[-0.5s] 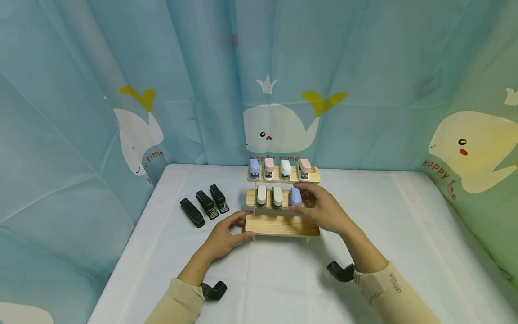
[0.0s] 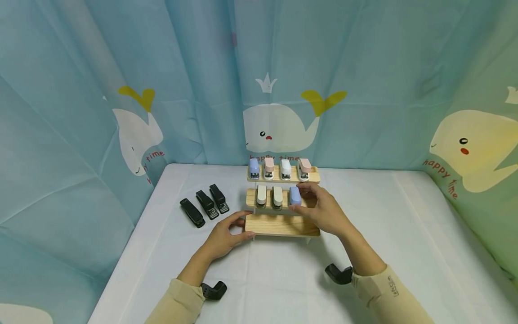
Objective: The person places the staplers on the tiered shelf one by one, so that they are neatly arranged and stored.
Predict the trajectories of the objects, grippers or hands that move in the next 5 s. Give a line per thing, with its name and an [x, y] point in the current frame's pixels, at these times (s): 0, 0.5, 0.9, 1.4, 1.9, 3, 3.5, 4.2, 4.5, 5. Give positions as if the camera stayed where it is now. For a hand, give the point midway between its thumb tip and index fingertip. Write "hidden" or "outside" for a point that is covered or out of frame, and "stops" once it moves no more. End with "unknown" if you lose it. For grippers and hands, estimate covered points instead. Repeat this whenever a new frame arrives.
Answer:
right hand: [303, 196] [302, 197] [303, 197] [304, 198] [310, 199] [330, 209] [326, 218] [319, 226] stops

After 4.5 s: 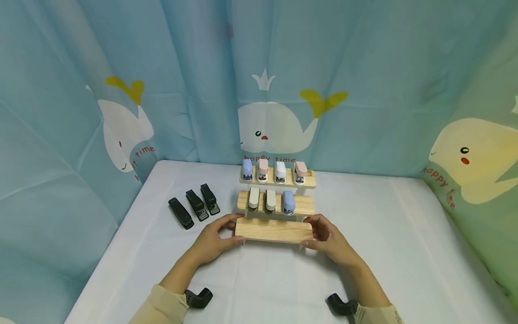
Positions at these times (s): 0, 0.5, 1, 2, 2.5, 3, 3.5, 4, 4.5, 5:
left hand: [254, 228] [254, 228] [250, 223] [225, 206] [211, 202] [201, 202] [192, 206] [191, 210] stops

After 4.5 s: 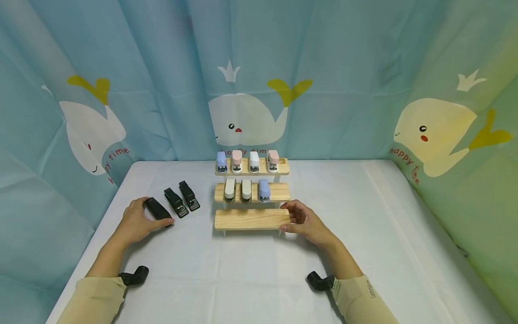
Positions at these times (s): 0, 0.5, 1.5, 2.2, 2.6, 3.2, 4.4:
black stapler: [159, 212] [158, 212] [164, 208] [170, 207] [176, 209] [184, 212] [217, 226]
left hand: [170, 209] [170, 209] [174, 206] [182, 206] [188, 206] [197, 209] [229, 224]

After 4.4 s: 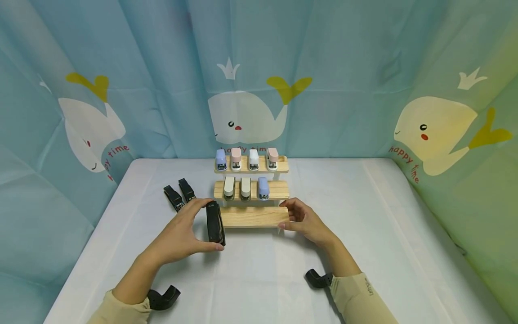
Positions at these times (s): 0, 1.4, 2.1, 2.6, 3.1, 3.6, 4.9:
black stapler: [215, 224] [245, 232] [255, 228] [259, 225] [261, 223] [264, 219] [269, 218]
left hand: [228, 222] [260, 231] [270, 226] [273, 222] [273, 220] [275, 220] [280, 219]

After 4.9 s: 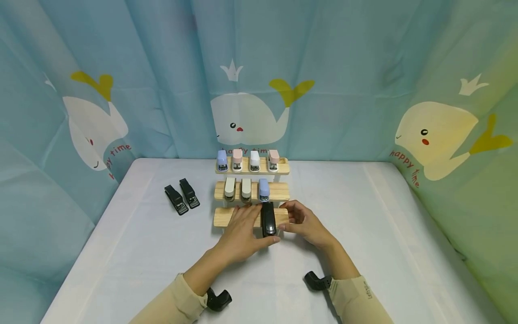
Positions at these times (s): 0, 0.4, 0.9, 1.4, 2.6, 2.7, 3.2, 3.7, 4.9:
left hand: [280, 220] [277, 223] [271, 226] [261, 226] [230, 219] [227, 218] [204, 203] [191, 197] [182, 196]

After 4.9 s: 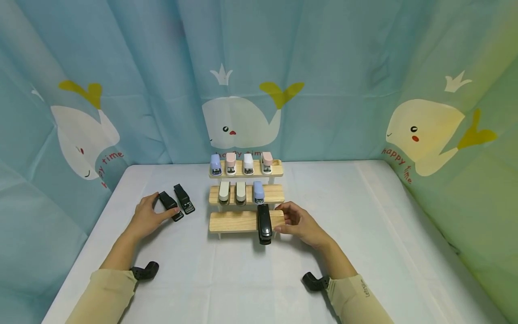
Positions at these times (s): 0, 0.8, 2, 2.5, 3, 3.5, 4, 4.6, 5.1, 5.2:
black stapler: [170, 206] [169, 207] [166, 206] [166, 207] [170, 206] [175, 208] [186, 213] [199, 218] [208, 223] [209, 223]
left hand: [177, 201] [178, 202] [173, 200] [173, 200] [178, 201] [185, 203] [196, 207] [211, 213] [220, 218] [221, 219]

